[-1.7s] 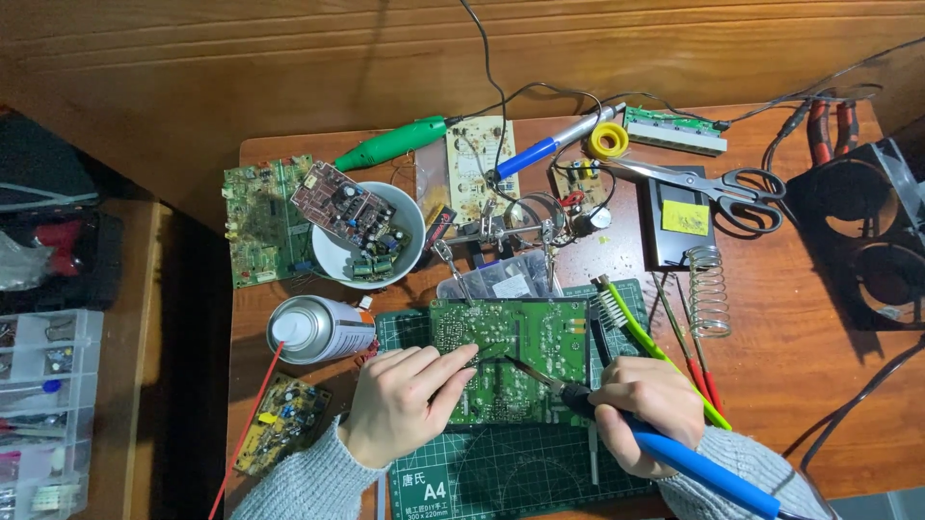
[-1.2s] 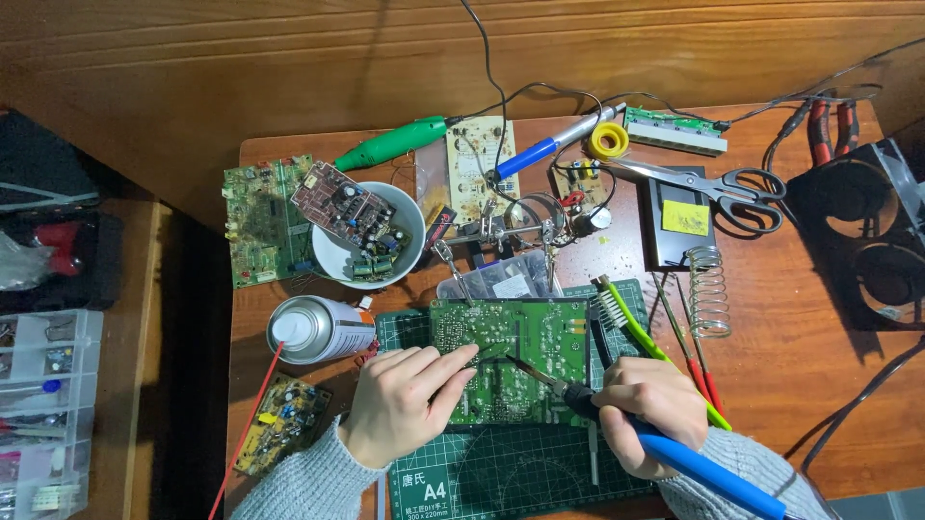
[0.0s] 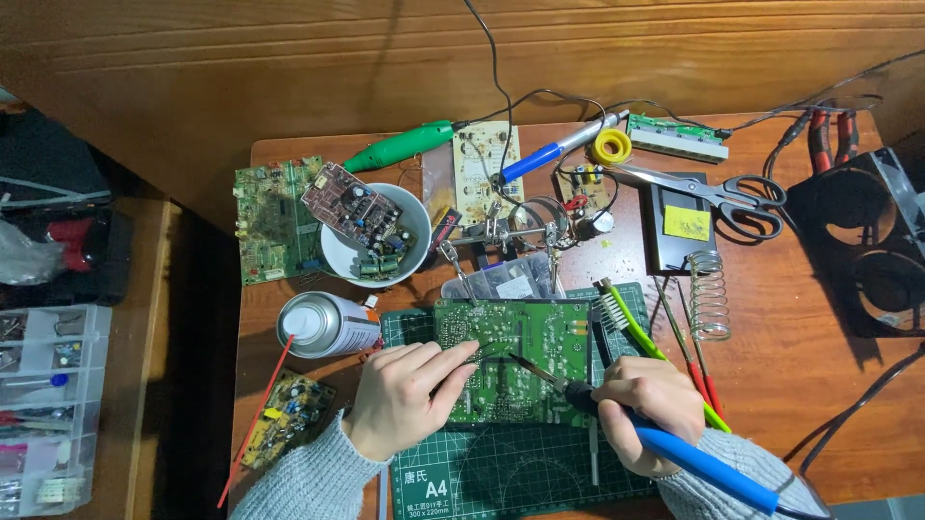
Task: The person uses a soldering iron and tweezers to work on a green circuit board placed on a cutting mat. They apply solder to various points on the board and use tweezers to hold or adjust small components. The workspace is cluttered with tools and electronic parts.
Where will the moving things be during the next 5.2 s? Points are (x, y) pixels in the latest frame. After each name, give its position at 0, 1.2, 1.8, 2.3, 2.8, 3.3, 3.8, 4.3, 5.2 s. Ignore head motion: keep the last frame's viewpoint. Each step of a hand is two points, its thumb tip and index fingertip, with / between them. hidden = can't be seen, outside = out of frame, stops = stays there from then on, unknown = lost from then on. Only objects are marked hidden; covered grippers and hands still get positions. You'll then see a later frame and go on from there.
blue-handled soldering iron with black collar: (640, 430) (647, 432) (645, 432) (643, 431) (645, 430) (649, 433) (653, 434) (665, 435) (667, 437)
left hand: (472, 364)/(477, 346) (472, 365)/(477, 346) (474, 366)/(479, 348) (463, 360)/(468, 339) (462, 359)/(467, 340) (464, 360)/(469, 341) (464, 358)/(469, 338) stops
right hand: (606, 401)/(600, 406) (611, 403)/(603, 407) (609, 401)/(603, 409) (608, 402)/(604, 408) (611, 402)/(606, 408) (614, 404)/(607, 409) (622, 405)/(610, 406) (642, 420)/(620, 404) (645, 423)/(620, 405)

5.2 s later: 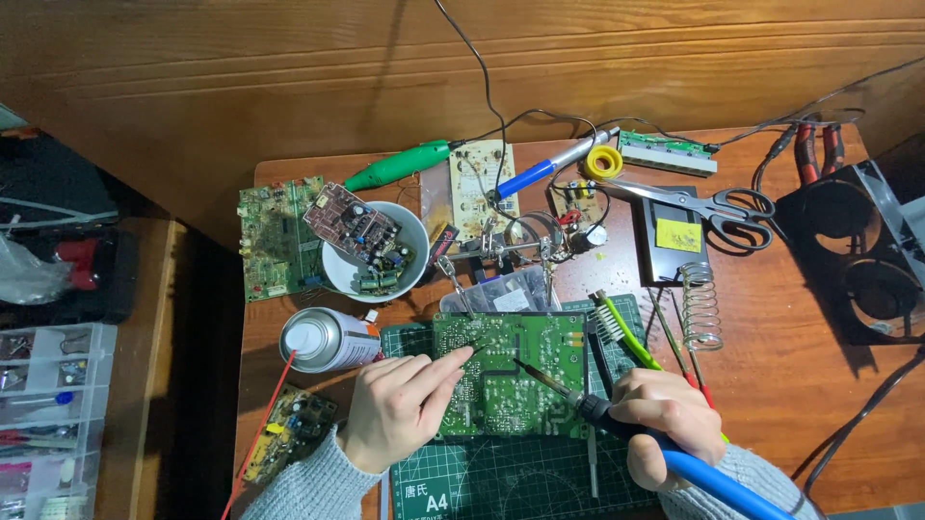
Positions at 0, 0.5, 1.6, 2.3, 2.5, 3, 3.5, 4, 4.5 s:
blue-handled soldering iron with black collar: (661, 446) (657, 444) (657, 443) (656, 442) (650, 440) (627, 438) (622, 436) (630, 437) (619, 435)
black curved tweezers: (467, 360) (467, 362) (467, 361) (432, 356) stops
left hand: (456, 370)/(469, 350) (459, 370)/(470, 350) (459, 371)/(470, 349) (451, 361)/(434, 309) (451, 361)/(433, 315) (452, 362)/(435, 323) stops
right hand: (638, 433)/(615, 416) (631, 427)/(612, 414) (631, 423)/(611, 412) (628, 421)/(610, 410) (621, 419)/(606, 410) (588, 412)/(581, 411) (583, 409)/(575, 405) (595, 410)/(585, 403) (584, 416)/(575, 407)

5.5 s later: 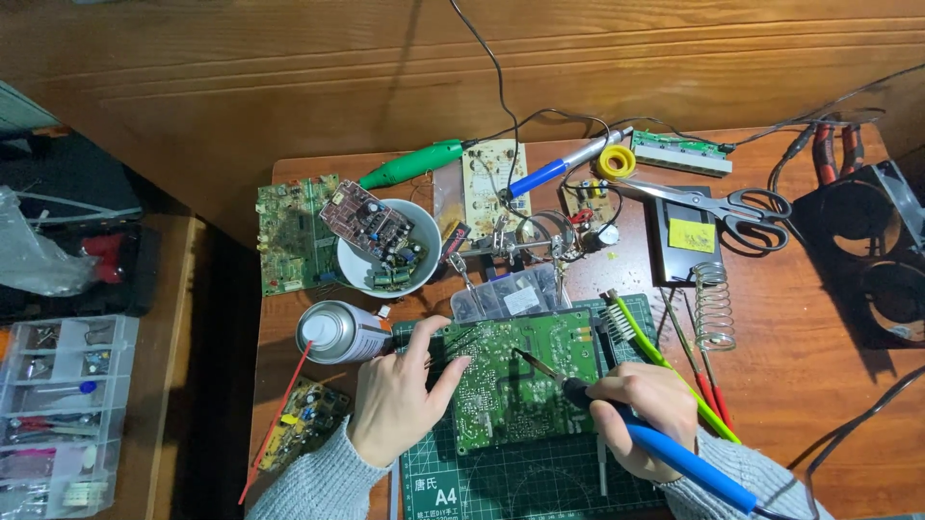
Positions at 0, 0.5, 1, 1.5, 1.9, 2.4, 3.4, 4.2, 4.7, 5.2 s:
blue-handled soldering iron with black collar: (636, 430) (639, 430) (637, 432) (637, 431) (637, 432) (656, 449) (640, 473) (626, 476) (624, 474) (633, 477)
black curved tweezers: (441, 348) (447, 350) (450, 353) (451, 353) (450, 354) (451, 353) (455, 351) (458, 357) stops
left hand: (466, 359)/(447, 326) (466, 361)/(450, 324) (467, 363)/(455, 329) (468, 364)/(457, 325) (469, 364)/(457, 322) (468, 364)/(458, 321) (456, 358)/(465, 338) (461, 364)/(470, 343) stops
right hand: (599, 401)/(591, 399) (605, 403)/(596, 401) (598, 402)/(592, 401) (598, 401)/(593, 400) (600, 404)/(592, 400) (620, 416)/(609, 422) (605, 445)/(601, 456) (585, 448)/(582, 457) (586, 450)/(584, 457) (599, 456)/(591, 459)

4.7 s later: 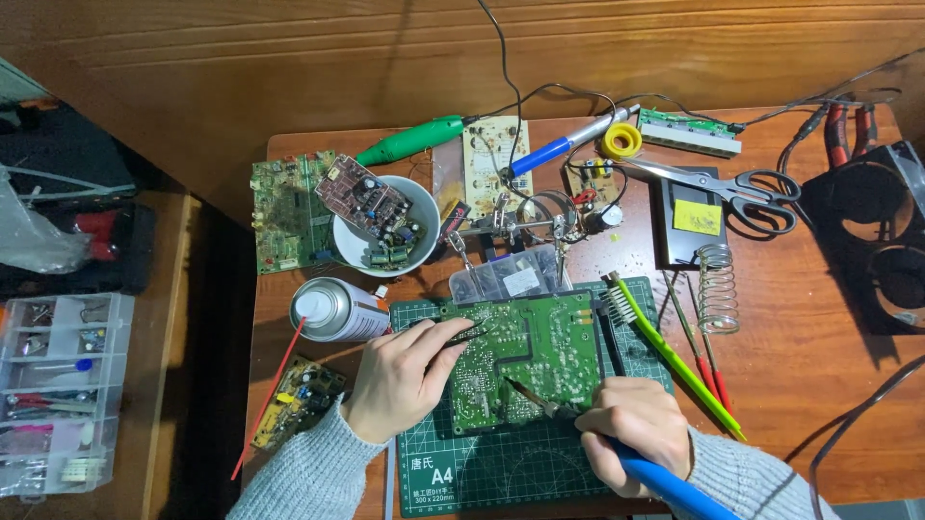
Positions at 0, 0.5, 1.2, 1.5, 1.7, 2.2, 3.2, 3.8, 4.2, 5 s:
blue-handled soldering iron with black collar: (623, 455) (632, 458) (644, 453) (638, 447) (639, 449) (638, 454) (637, 452) (636, 453) (636, 452) (646, 454)
right hand: (585, 430)/(583, 438) (598, 436)/(590, 440) (607, 426)/(597, 429) (600, 420)/(591, 426) (601, 421)/(594, 432) (599, 427)/(592, 434) (599, 424)/(593, 432) (601, 424)/(594, 434) (600, 423)/(592, 433) (609, 426)/(600, 433)

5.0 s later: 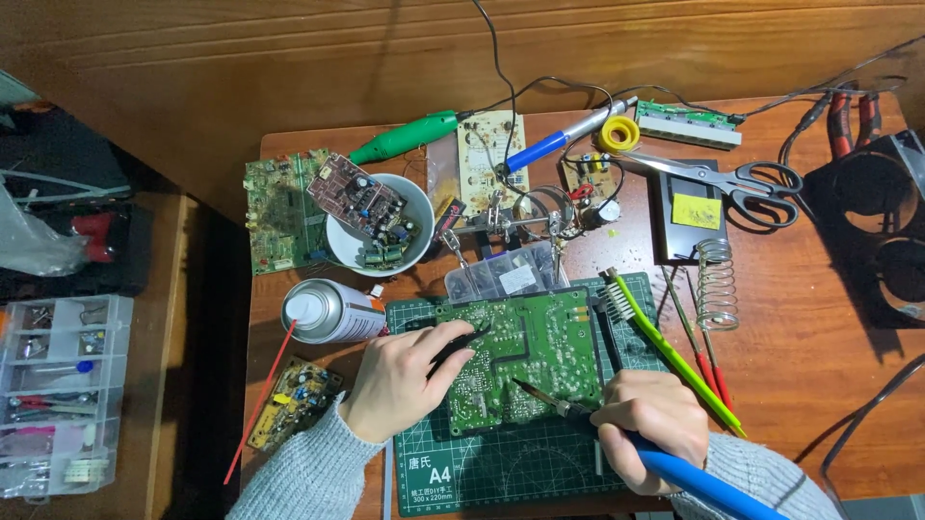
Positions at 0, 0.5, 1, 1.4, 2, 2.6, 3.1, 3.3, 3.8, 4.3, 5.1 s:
blue-handled soldering iron with black collar: (642, 455) (648, 454) (646, 453) (655, 457) (665, 457) (621, 473) (618, 472) (615, 473) stops
black curved tweezers: (458, 342) (457, 343) (454, 341) (451, 329) (442, 338) (444, 342) (444, 344) (444, 344) (440, 353) stops
left hand: (470, 350)/(469, 331) (467, 351)/(468, 333) (461, 349)/(466, 329) (450, 339)/(456, 321) (472, 354)/(432, 358) (472, 355)/(432, 365) (473, 355)/(433, 365) (473, 356)/(431, 366) (473, 359)/(430, 377) stops
right hand: (604, 426)/(596, 433) (613, 426)/(601, 428) (610, 425)/(599, 428) (620, 429)/(607, 431) (639, 428)/(623, 428) (589, 449)/(581, 456) (584, 450)/(578, 455) (583, 451)/(577, 457) (591, 469)/(584, 470) stops

